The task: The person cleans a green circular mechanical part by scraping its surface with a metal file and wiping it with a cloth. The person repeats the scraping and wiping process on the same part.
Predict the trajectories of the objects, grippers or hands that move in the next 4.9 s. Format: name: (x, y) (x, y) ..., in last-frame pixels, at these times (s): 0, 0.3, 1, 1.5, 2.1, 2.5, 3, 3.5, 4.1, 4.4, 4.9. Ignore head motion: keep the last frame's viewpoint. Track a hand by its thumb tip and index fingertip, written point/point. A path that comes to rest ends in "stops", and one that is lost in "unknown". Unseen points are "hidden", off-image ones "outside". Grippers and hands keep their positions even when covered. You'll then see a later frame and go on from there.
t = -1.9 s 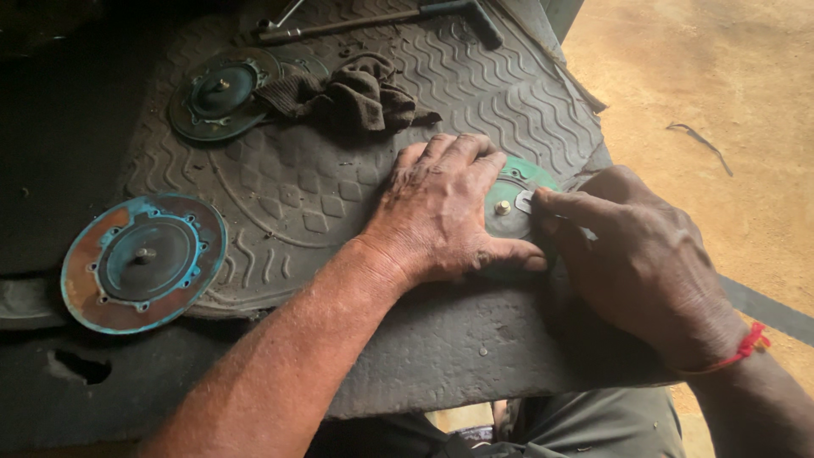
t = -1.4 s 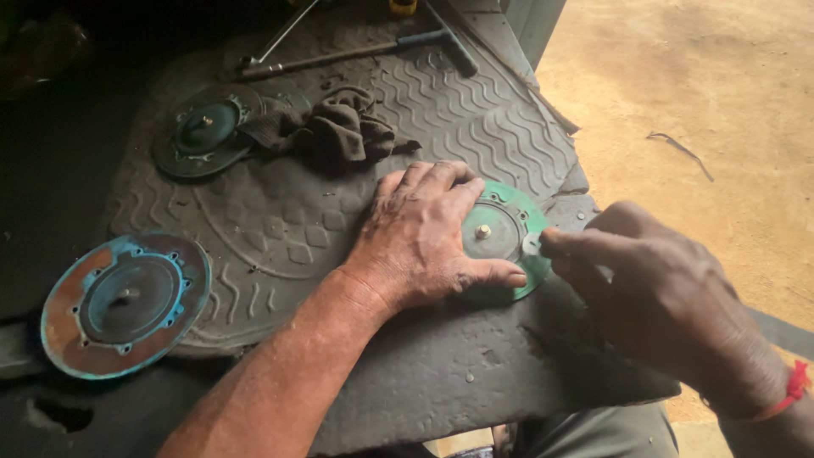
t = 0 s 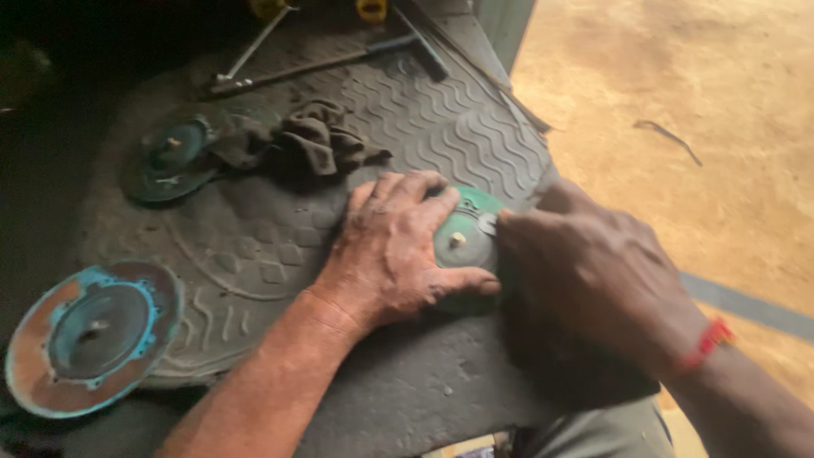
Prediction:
green circular disc: (460, 244) (454, 240) (454, 241) (466, 254) (464, 257) (465, 259) (462, 259) (465, 257) (459, 256) (458, 257) (476, 260)
long flat metal scraping blade: (702, 290) (694, 278) (687, 265) (767, 314) (752, 320) (730, 303) (719, 291) (760, 333) (742, 308) (737, 305) (799, 317)
left hand: (488, 290)/(448, 191) (487, 289)/(446, 190) (486, 287)/(447, 194) (470, 246)/(450, 238) (503, 300)/(470, 194) (499, 299)/(471, 200) (498, 297)/(470, 197) (499, 299)/(468, 199) (495, 287)/(468, 199) (496, 292)/(466, 197) (477, 272)/(462, 222)
right hand: (513, 253)/(504, 227) (508, 247)/(503, 236) (517, 240)/(495, 217) (569, 243)/(562, 222) (553, 276)/(536, 249) (540, 265)/(517, 229) (531, 255)/(511, 242) (554, 301)/(529, 256) (546, 281)/(517, 236) (548, 270)/(513, 226) (597, 260)/(588, 242)

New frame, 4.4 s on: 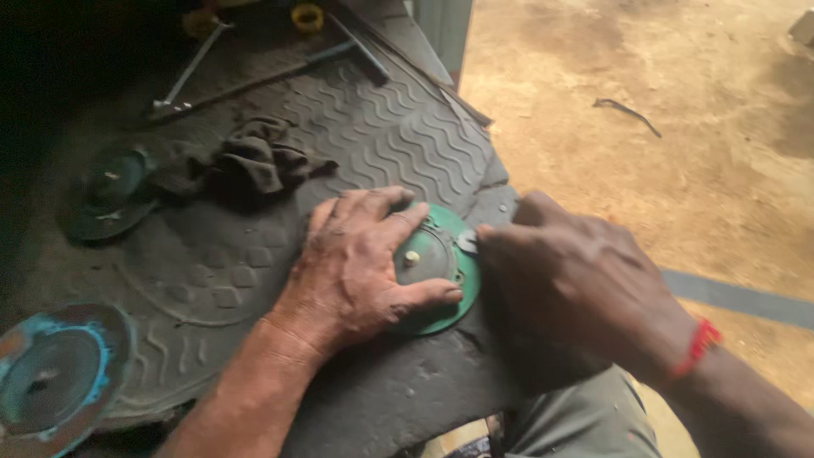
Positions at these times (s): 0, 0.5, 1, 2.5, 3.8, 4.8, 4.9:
green circular disc: (417, 263) (435, 264) (451, 249) (426, 230) stops
long flat metal scraping blade: (684, 285) (740, 292) (741, 309) (674, 270) (637, 235) (669, 285) (679, 293)
left hand: (456, 294)/(421, 202) (436, 276)/(419, 228) (456, 235)/(425, 233) (461, 272)/(439, 198) (458, 271)/(435, 203) (454, 271)/(424, 196) (454, 270)/(426, 196)
right hand: (507, 267)/(470, 226) (551, 253)/(541, 235) (557, 268)/(550, 240) (512, 249)/(482, 224) (493, 223)/(469, 215) (517, 258)/(491, 246) (523, 281)/(490, 254)

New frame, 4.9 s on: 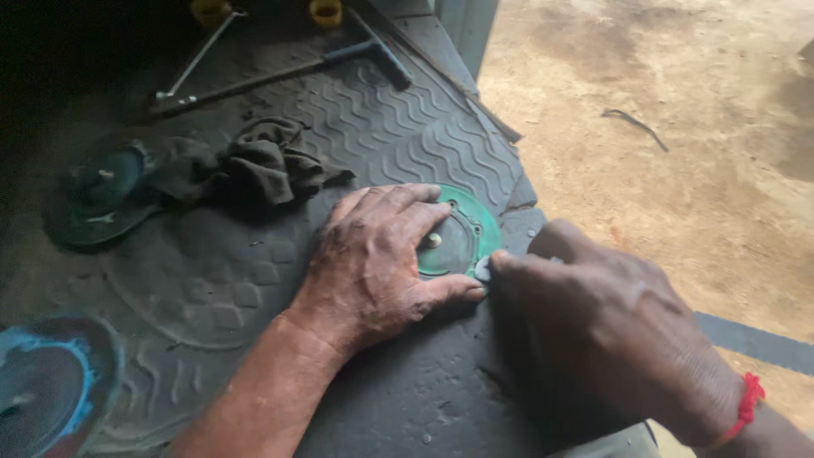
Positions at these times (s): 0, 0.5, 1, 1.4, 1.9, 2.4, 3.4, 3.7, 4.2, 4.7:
green circular disc: (439, 246) (443, 245) (440, 259) (430, 256) (431, 256) (429, 253) (435, 264) (438, 269) (433, 262) (433, 262)
long flat metal scraping blade: (716, 331) (723, 334) (737, 323) (739, 316) (714, 308) (690, 280) (726, 349) (769, 364) (721, 312) (719, 316)
left hand: (471, 292)/(443, 210) (459, 292)/(443, 202) (438, 246)/(427, 240) (464, 278)/(435, 204) (465, 301)/(443, 212) (454, 295)/(444, 214) (435, 257)/(434, 226) (446, 256)/(417, 249) (459, 283)/(436, 221) (458, 286)/(433, 223)
right hand: (542, 305)/(507, 274) (508, 284)/(467, 248) (539, 275)/(526, 259) (545, 270)/(529, 239) (523, 266)/(493, 249) (504, 245)/(478, 230) (530, 328)/(508, 299) (545, 312)/(537, 290) (527, 280)/(495, 263) (501, 277)/(474, 271)

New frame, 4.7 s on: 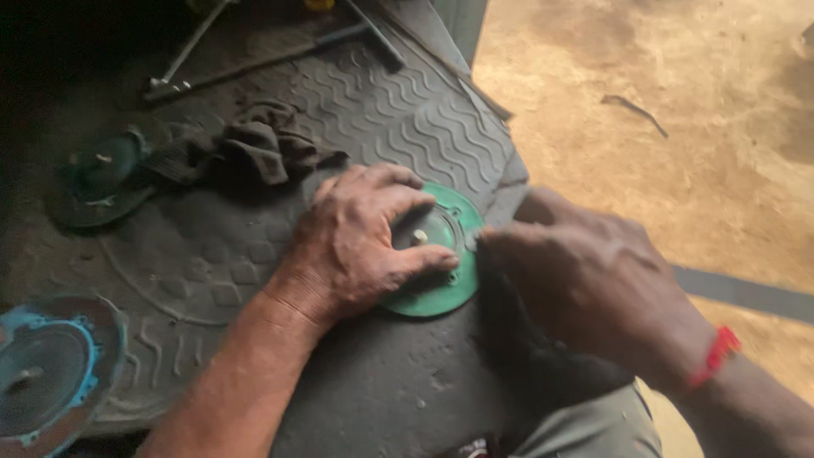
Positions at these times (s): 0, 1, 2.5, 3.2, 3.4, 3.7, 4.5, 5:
long flat metal scraping blade: (697, 284) (690, 300) (696, 300) (693, 293) (693, 291) (689, 292) (703, 322) (688, 317)
blue and rust-brown disc: (33, 378) (33, 378) (91, 347) (55, 320) (52, 318) (93, 334) stops
left hand: (447, 263)/(423, 203) (441, 247)/(425, 194) (86, 369)/outside outside outside (78, 346)/(27, 309) (426, 307)/(413, 187) (426, 311)/(411, 183)
right hand: (489, 253)/(463, 248) (506, 255)/(484, 235) (509, 261)/(499, 241) (514, 256)/(500, 240) (512, 255)/(501, 238) (509, 262)/(490, 241) (497, 332)/(468, 290) (484, 321)/(457, 285)

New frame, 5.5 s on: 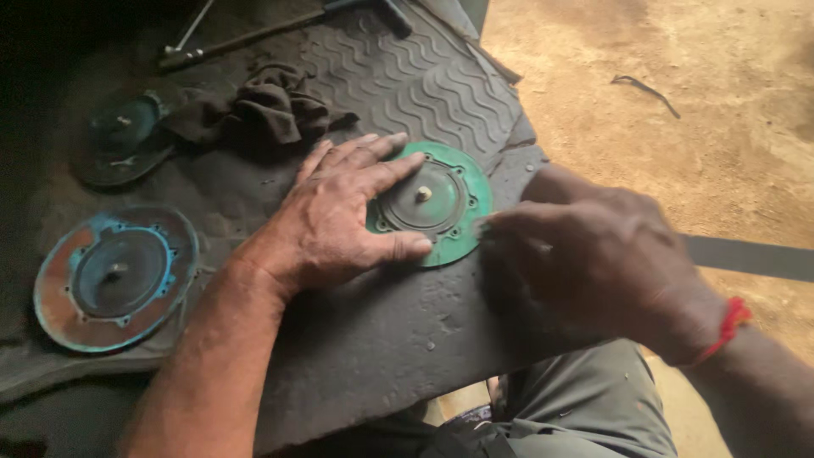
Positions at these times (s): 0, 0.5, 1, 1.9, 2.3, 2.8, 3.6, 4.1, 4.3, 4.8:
green circular disc: (425, 204) (422, 204) (422, 205) (415, 194) (413, 197) (413, 196) (411, 196) (415, 196) (419, 192) (409, 195)
long flat metal scraping blade: (707, 252) (659, 286) (750, 272) (678, 216) (677, 224) (674, 231) (674, 229) (694, 246) (781, 258) (666, 154)
left hand: (423, 256)/(415, 153) (424, 225)/(417, 161) (423, 192)/(411, 185) (431, 247)/(426, 158) (430, 248)/(424, 159) (428, 245)/(425, 156) (426, 245)/(421, 155) (421, 214)/(418, 158) (417, 209)/(414, 168) (417, 225)/(413, 162)
right hand: (478, 257)/(467, 239) (478, 296)/(450, 270) (546, 226)/(538, 211) (487, 217)/(472, 207) (489, 219)/(477, 209) (479, 219)/(463, 214) (486, 223)/(461, 216) (494, 265)/(472, 241) (567, 216)/(556, 196) (502, 163)/(495, 168)

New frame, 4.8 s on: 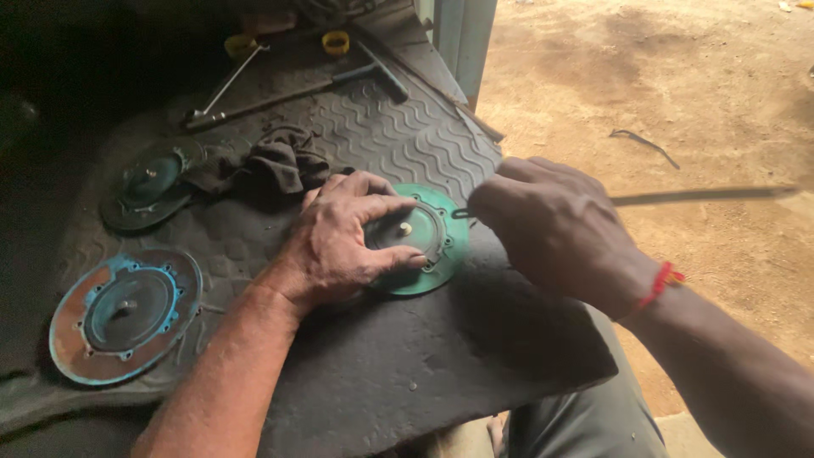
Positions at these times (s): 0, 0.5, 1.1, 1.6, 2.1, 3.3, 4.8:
long flat metal scraping blade: (636, 200) (613, 221) (618, 239) (660, 292) (666, 329) (638, 244) (629, 260)
left hand: (415, 264)/(411, 207) (417, 270)/(410, 209) (418, 271)/(411, 208) (409, 249)/(409, 211) (415, 234)/(410, 221) (428, 266)/(414, 213) (429, 268)/(415, 212)
right hand: (491, 208)/(485, 212) (466, 235)/(467, 229) (478, 251)/(479, 250) (502, 285)/(486, 285) (502, 281)/(497, 274) (501, 220)/(489, 225) (479, 228)/(474, 235)

